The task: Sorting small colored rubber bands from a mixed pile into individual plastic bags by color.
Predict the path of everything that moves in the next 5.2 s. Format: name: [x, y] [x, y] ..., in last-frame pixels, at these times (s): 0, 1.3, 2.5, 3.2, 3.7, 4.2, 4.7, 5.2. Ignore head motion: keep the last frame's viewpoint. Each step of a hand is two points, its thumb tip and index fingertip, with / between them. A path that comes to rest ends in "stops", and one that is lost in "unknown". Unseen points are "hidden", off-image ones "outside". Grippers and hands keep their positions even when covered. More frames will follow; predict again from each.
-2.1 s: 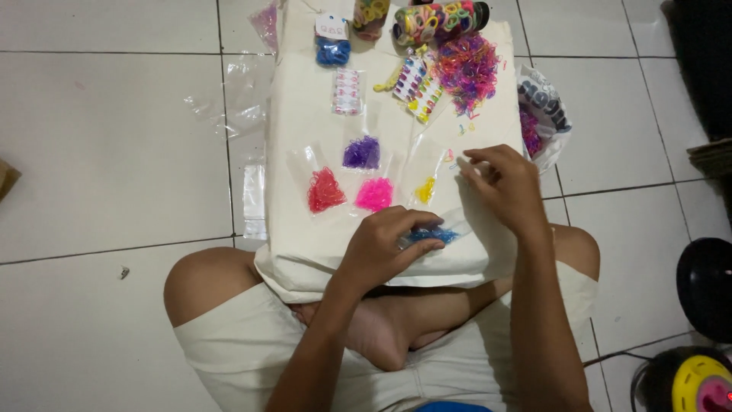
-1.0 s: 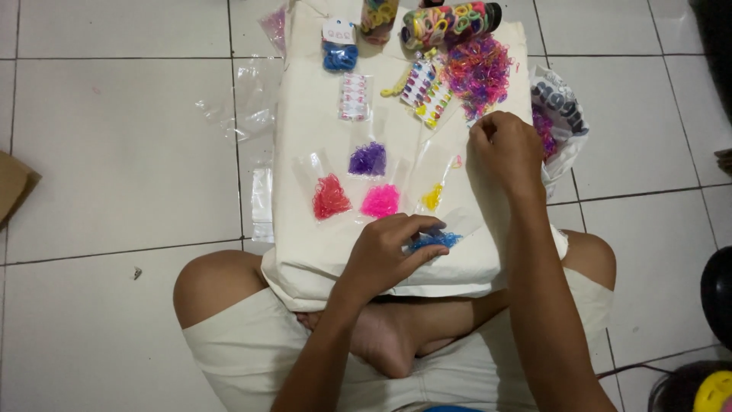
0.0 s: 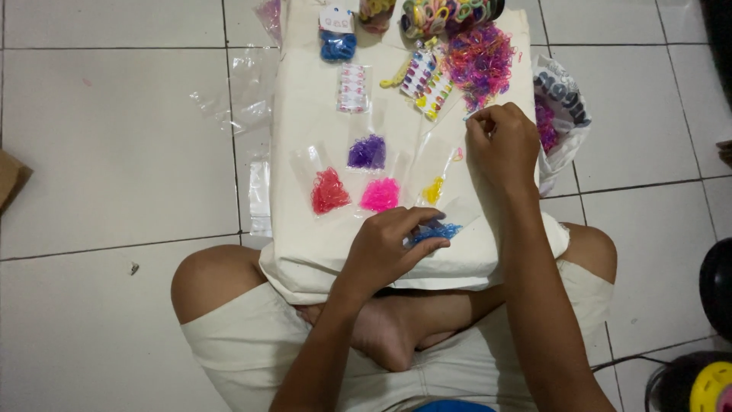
clear bag of blue rubber bands: [437, 231] [434, 231] [436, 220] [453, 224] [476, 238] stops
clear bag of pink rubber bands: [381, 193] [381, 193] [381, 193] [381, 193] [381, 193] [381, 193] [384, 195] [420, 207]
small blue rubber bands: [468, 118] [464, 215] hidden hidden hidden hidden hidden hidden
small yellow rubber band: [455, 157] [455, 157] [455, 157] [455, 157] [463, 164] [468, 167] [477, 164] [474, 159]
left hand: [443, 245]/[439, 213] [438, 242]/[438, 209] [439, 231]/[431, 197] [439, 232]/[432, 199] [437, 207]/[424, 178] [401, 193]/[363, 166] [383, 190]/[359, 174] [423, 193]/[405, 177]
right hand: [470, 129]/[471, 126] [477, 227]/[474, 222] [478, 192]/[479, 187] [481, 201]/[483, 200] [464, 169]/[467, 160] [470, 169]/[469, 166] [477, 164]/[474, 165] [472, 163]/[469, 161]

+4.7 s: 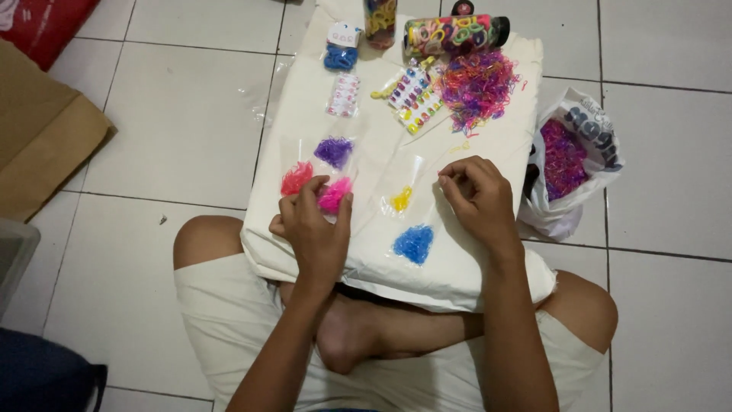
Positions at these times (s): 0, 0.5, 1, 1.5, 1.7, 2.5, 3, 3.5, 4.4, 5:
clear bag of yellow rubber bands: [403, 195] [397, 193] [399, 206] [401, 213] [402, 217] [374, 201] [390, 203] stops
clear bag of pink rubber bands: [335, 195] [328, 200] [328, 200] [328, 200] [328, 200] [328, 200] [328, 200] [325, 202] [387, 214] [384, 222]
small pink rubber band: [430, 171] [430, 171] [430, 171] [430, 171] [430, 171] [430, 171] [431, 177] [429, 174] [426, 204] hidden
small yellow rubber band: [439, 176] [440, 171] [435, 188] [421, 204] hidden hidden hidden hidden hidden hidden
left hand: [352, 194]/[328, 177] [393, 201]/[374, 183] [394, 213]/[381, 198] [393, 218]/[387, 202] [392, 219]/[388, 203] [385, 215]/[366, 188] [396, 217]/[383, 202] [342, 192]/[320, 181] [390, 225]/[375, 205] [391, 234]/[381, 209]
right hand: [446, 177]/[444, 178] [444, 176]/[442, 174] [437, 189]/[438, 187] [425, 199]/[426, 199] [419, 205]/[420, 205] [432, 182]/[438, 165] [435, 176]/[437, 180] [436, 176]/[435, 174] [428, 203]/[427, 203] [411, 241]/[401, 219]

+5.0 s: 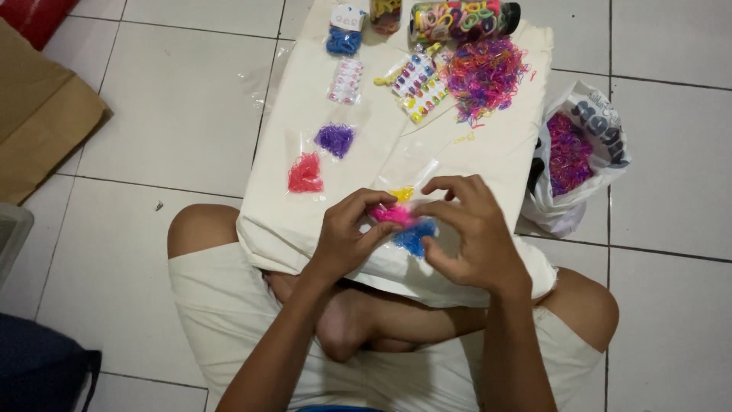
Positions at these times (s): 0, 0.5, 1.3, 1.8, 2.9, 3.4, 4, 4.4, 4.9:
clear bag of yellow rubber bands: [405, 191] [405, 191] [405, 191] [403, 191] [403, 201] [401, 203] [406, 205] stops
clear bag of pink rubber bands: [393, 215] [384, 219] [347, 184] [333, 184] stops
small yellow rubber bands: [464, 138] [464, 138] [466, 135] [461, 147] [446, 132] [443, 128] [442, 148] [444, 184] hidden
left hand: [401, 228]/[393, 202] [395, 231]/[392, 208] [367, 174]/[346, 149] [405, 189]/[388, 161] [399, 191]/[388, 169] [404, 192]/[393, 170] [405, 195]/[395, 171] [409, 199]/[399, 175] [407, 200]/[401, 178]
right hand: [421, 238]/[413, 214] [391, 235]/[392, 220] [454, 140]/[471, 139] [468, 154]/[468, 156] [453, 140]/[454, 138] [447, 135]/[449, 133] [447, 148]/[447, 149] [449, 180]/[447, 180] [448, 195]/[427, 192]

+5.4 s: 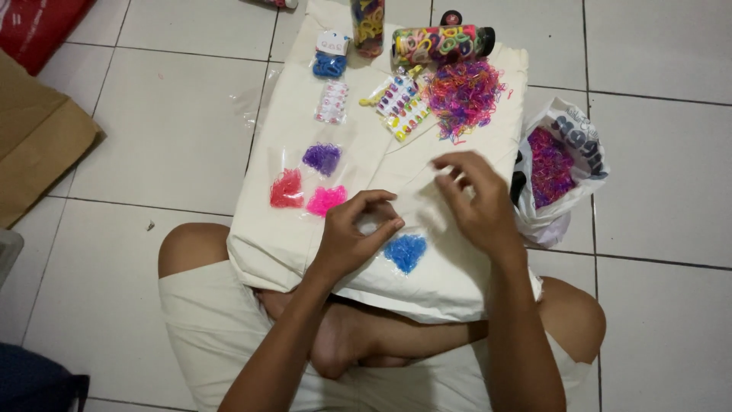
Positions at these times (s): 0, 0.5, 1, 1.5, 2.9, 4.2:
clear bag of yellow rubber bands: [397, 214] [393, 213] [398, 198] stops
small purple rubber band: hidden hidden hidden [457, 161] [462, 173] [464, 178]
left hand: [400, 224]/[394, 199] [404, 219]/[385, 179] [397, 211]/[393, 184] [415, 227]/[408, 200] [422, 248]/[412, 227] [363, 200]/[344, 177]
right hand: [437, 176]/[434, 163] [444, 149]/[453, 132] [458, 167]/[470, 145] [461, 168]/[465, 159] [474, 181]/[473, 174] [468, 189]/[471, 175]

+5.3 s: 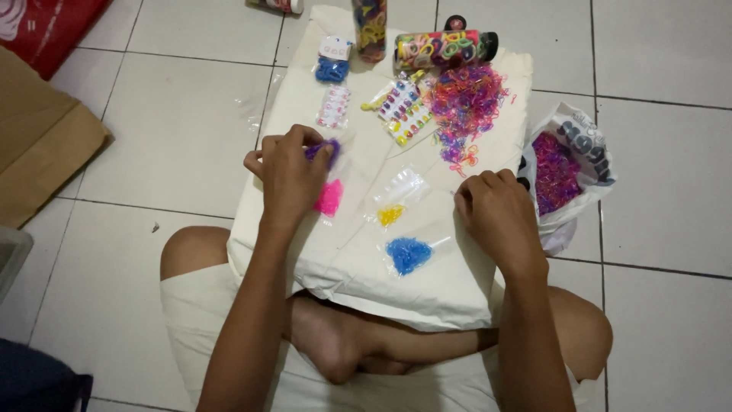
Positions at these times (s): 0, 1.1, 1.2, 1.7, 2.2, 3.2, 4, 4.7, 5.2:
clear bag of purple rubber bands: [324, 152] [411, 233] [413, 234] [421, 235] [375, 200] [324, 154] [328, 149] stops
left hand: [332, 150]/[320, 144] [414, 243]/[412, 207] [416, 244]/[415, 208] [423, 247]/[421, 212] [376, 208]/[364, 184] [324, 156]/[324, 161] [363, 171]/[338, 156] [404, 201]/[400, 173] [398, 203]/[394, 173]
right hand: [462, 197]/[464, 196] [472, 218]/[470, 219] [469, 220]/[469, 222] [469, 212]/[459, 219] [472, 159]/[466, 152] [472, 172]/[471, 169] [466, 174]/[472, 166] [466, 186]/[461, 174] [462, 179]/[459, 170]

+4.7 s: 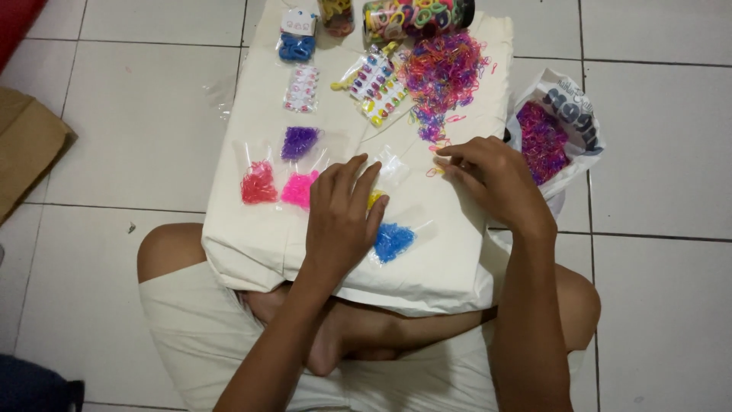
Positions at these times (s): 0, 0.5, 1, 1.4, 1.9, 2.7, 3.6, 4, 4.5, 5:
left hand: [385, 193]/[378, 164] [379, 195]/[373, 164] [380, 196]/[368, 160] [382, 196]/[366, 170] [382, 196]/[372, 183] [383, 197]/[371, 179] [384, 198]/[373, 179] [383, 198]/[372, 179] [381, 199]/[375, 181] [386, 207]/[377, 189]
right hand: [450, 172]/[445, 159] [446, 164]/[442, 155] [446, 168]/[449, 162] [447, 170]/[451, 169] [451, 169]/[443, 164] [453, 171]/[455, 165] [437, 183]/[437, 173] [430, 176]/[432, 175] [436, 163]/[433, 162] [414, 173]/[414, 173]

